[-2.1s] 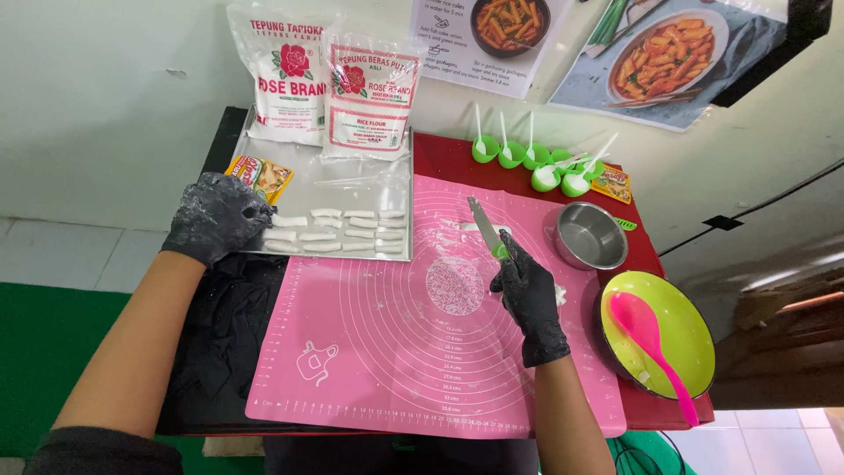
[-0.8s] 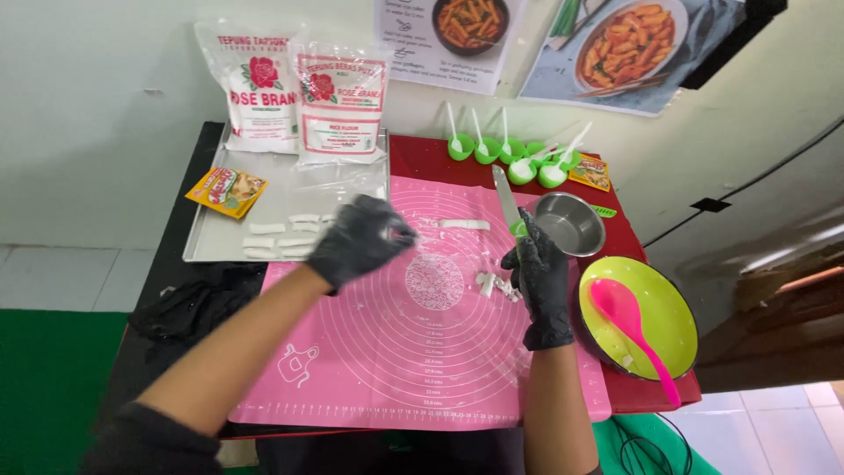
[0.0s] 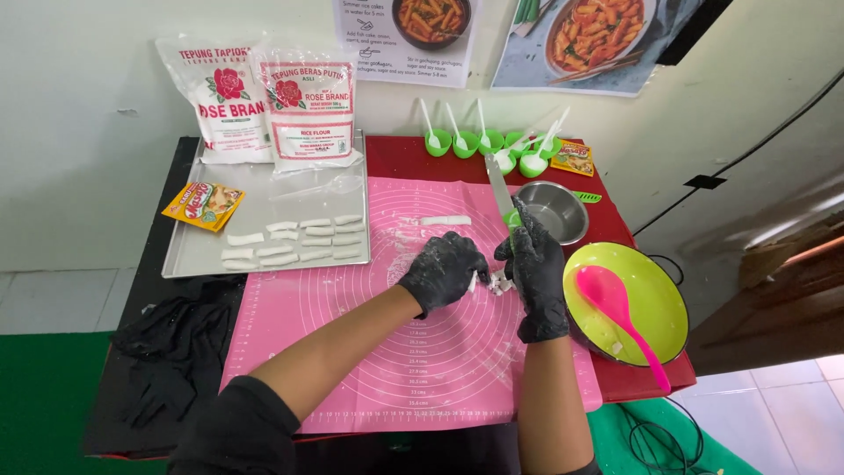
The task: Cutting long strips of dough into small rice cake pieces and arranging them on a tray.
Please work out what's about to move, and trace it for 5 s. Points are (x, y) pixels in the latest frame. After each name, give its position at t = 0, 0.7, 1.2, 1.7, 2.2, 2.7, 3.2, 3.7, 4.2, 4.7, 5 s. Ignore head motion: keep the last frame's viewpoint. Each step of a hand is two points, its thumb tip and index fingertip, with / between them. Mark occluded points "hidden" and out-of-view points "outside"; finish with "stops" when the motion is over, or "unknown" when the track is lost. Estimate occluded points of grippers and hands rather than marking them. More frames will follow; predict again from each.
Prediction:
knife with green handle: (505, 202) (500, 204) (494, 208) (495, 208) (493, 205) (496, 206) (491, 208) (486, 210) (475, 214) (492, 228) (475, 233)
yellow seasoning packet: (203, 205) (203, 205) (207, 208) (203, 209) (219, 138) (386, 171) (376, 179) stops
left hand: (477, 272)/(475, 276) (177, 178)/(171, 191) (185, 204)/(151, 209) (190, 207)/(157, 219) (227, 138)/(205, 149) (378, 161)/(369, 164) (309, 179)/(297, 173) (311, 165)/(300, 153) (46, 131)/(40, 73) (431, 224)/(407, 210) (427, 241)/(414, 204)
right hand: (517, 225)/(512, 210) (514, 229)/(511, 203) (508, 235)/(506, 207) (509, 234)/(508, 206) (508, 234)/(501, 215) (510, 239)/(505, 216) (504, 237)/(499, 214) (498, 237)/(495, 217) (487, 227)/(483, 210) (501, 243)/(502, 234) (479, 246)/(492, 242)

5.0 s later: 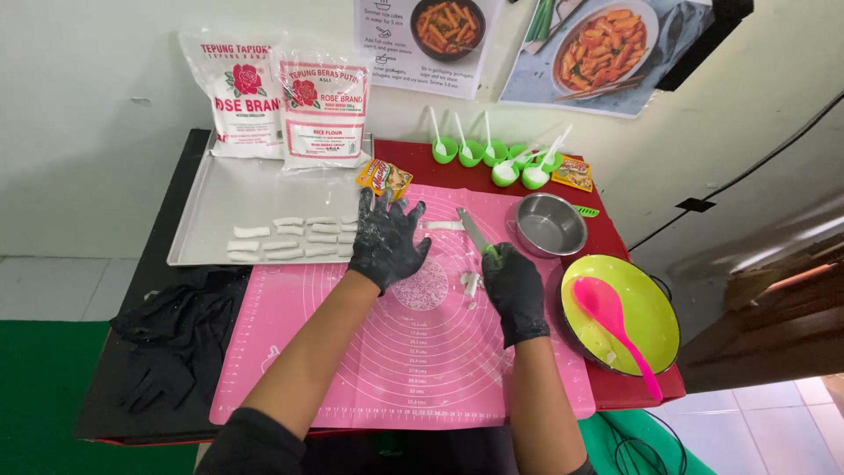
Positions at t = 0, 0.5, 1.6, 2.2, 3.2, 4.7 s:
knife with green handle: (479, 239) (469, 248) (463, 254) stops
left hand: (433, 243)/(421, 206) (453, 234)/(453, 209) (437, 242)/(429, 213) (437, 242)/(430, 215) (437, 242)/(438, 213) (433, 244)/(434, 223)
right hand: (483, 251)/(494, 248) (465, 261)/(471, 267) (459, 270)/(470, 265) stops

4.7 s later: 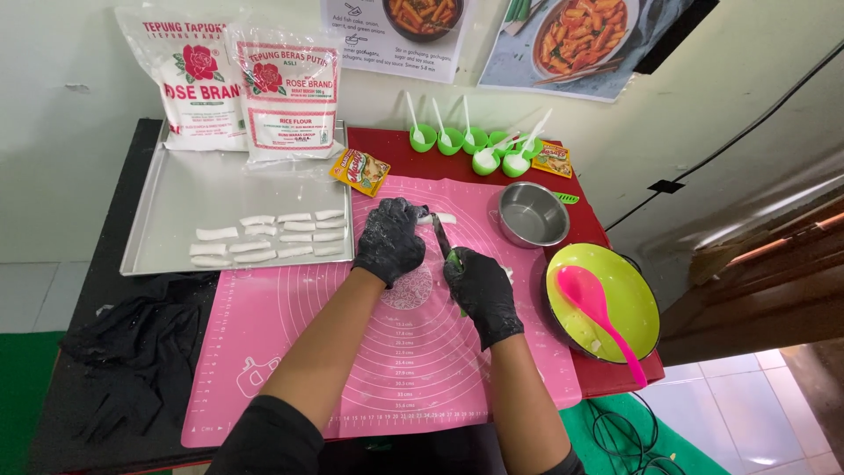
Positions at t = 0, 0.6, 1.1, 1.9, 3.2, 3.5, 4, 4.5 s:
knife with green handle: (446, 247) (446, 247) (451, 244) (453, 239) (428, 251) (420, 257) stops
white rice cake dough piece: (423, 219) (423, 221) (423, 223) (417, 228) (397, 186) (400, 184) (401, 227) (409, 228)
left hand: (413, 235)/(413, 214) (414, 233)/(417, 212) (414, 234)/(414, 216) (409, 221)/(417, 202) (378, 175)/(389, 183) (373, 171)/(397, 177) (370, 224)/(397, 219) (377, 226)/(406, 221)
right hand: (442, 263)/(449, 255) (445, 265)/(449, 261) (450, 259)/(450, 257) (455, 256)/(457, 249) (433, 266)/(436, 259) (427, 271)/(427, 261) (413, 259)/(428, 227) (405, 243)/(417, 226)

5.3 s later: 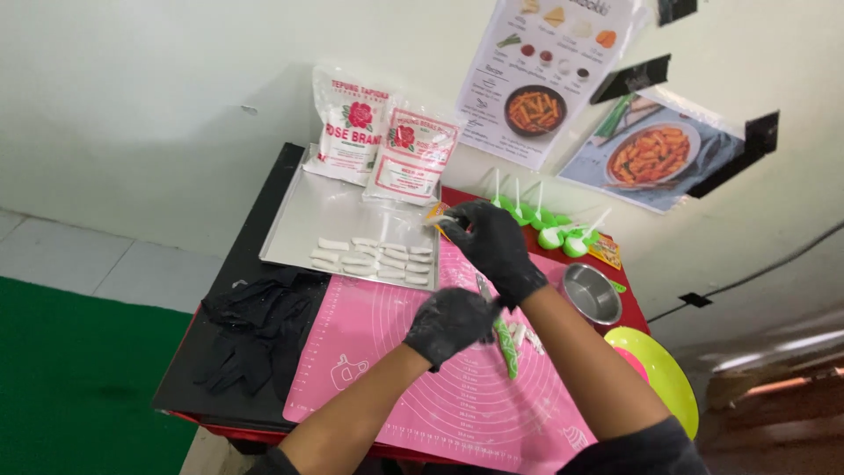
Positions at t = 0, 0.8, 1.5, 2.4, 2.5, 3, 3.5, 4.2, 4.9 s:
white rice cake dough piece: (446, 219) (366, 211) (348, 214) (331, 217) (332, 218) (334, 228) stops
left hand: (501, 324)/(492, 316) (244, 179)/(285, 179) (237, 185)/(278, 181) (252, 186)/(291, 185) (252, 185)/(292, 184) (251, 186)/(286, 182) (257, 186)/(292, 184) (264, 189)/(298, 187) (292, 195)/(309, 199)
right hand: (440, 224)/(446, 216) (365, 216)/(369, 211) (349, 217)/(354, 214) (329, 218)/(333, 217) (329, 219)/(331, 218) (335, 230)/(335, 229) (345, 228)/(348, 233) (349, 236)/(348, 232) (460, 215)/(456, 204)

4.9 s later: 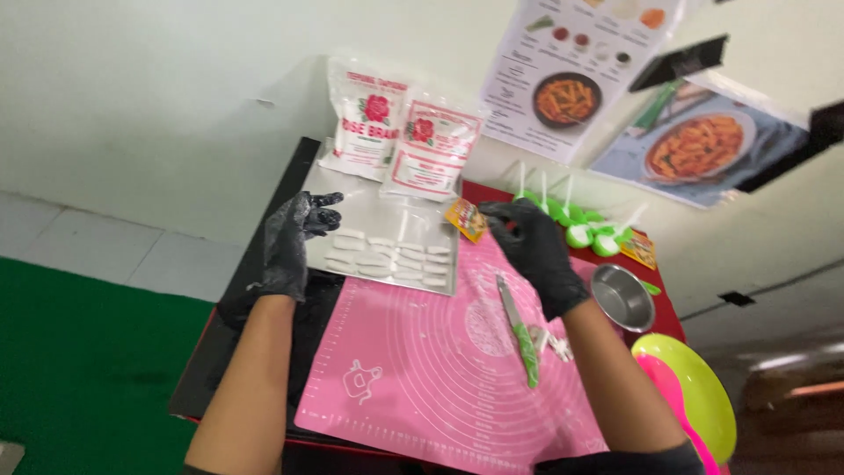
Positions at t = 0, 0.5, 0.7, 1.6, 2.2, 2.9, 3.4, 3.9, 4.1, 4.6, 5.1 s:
knife with green handle: (518, 330) (518, 330) (517, 325) (583, 298) (567, 322) (560, 323) (555, 320) (561, 319) (561, 320) (566, 324) (568, 322)
left hand: (307, 198)/(325, 202) (368, 220)/(363, 224) (354, 222)/(363, 202) (521, 265)/(529, 242) (513, 293)/(529, 258) (534, 310)/(544, 269) (530, 307)/(536, 269) (527, 308)/(532, 277) (526, 308)/(537, 273) (529, 306)/(532, 278) (531, 307)/(541, 285)
right hand: (483, 220)/(478, 207) (532, 332)/(540, 324) (520, 346)/(522, 316) (582, 311)/(587, 295) (565, 338)/(573, 318) (562, 343)/(566, 327) (552, 341)/(560, 330) (562, 335)/(565, 321) (562, 335)/(566, 320) (569, 344)/(572, 335) (567, 344)/(576, 334)

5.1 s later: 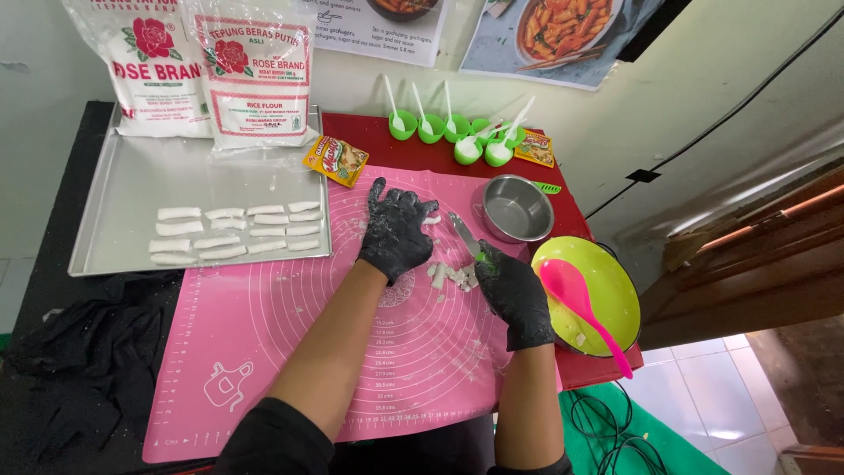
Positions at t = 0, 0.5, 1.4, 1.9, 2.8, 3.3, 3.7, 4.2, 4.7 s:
knife with green handle: (471, 244) (471, 243) (397, 272) (382, 306) stops
white rice cake dough piece: (431, 219) (430, 219) (336, 219) (350, 279) (328, 264) (320, 257) (281, 234) (136, 245) (99, 251)
left hand: (426, 240)/(434, 212) (433, 223)/(426, 218) (325, 202)/(338, 208) (347, 241)/(359, 269) (313, 205)/(357, 229) (293, 208)/(341, 222) (106, 220)/(65, 192) (131, 303)/(114, 280) (138, 303)/(125, 280)
right hand: (473, 266)/(484, 253) (473, 267)/(485, 256) (413, 295)/(407, 260) (367, 298)/(357, 261) (351, 275)/(333, 247) (332, 267)/(325, 238) (316, 235)/(314, 206) (155, 250)/(156, 232) (120, 257)/(123, 242)

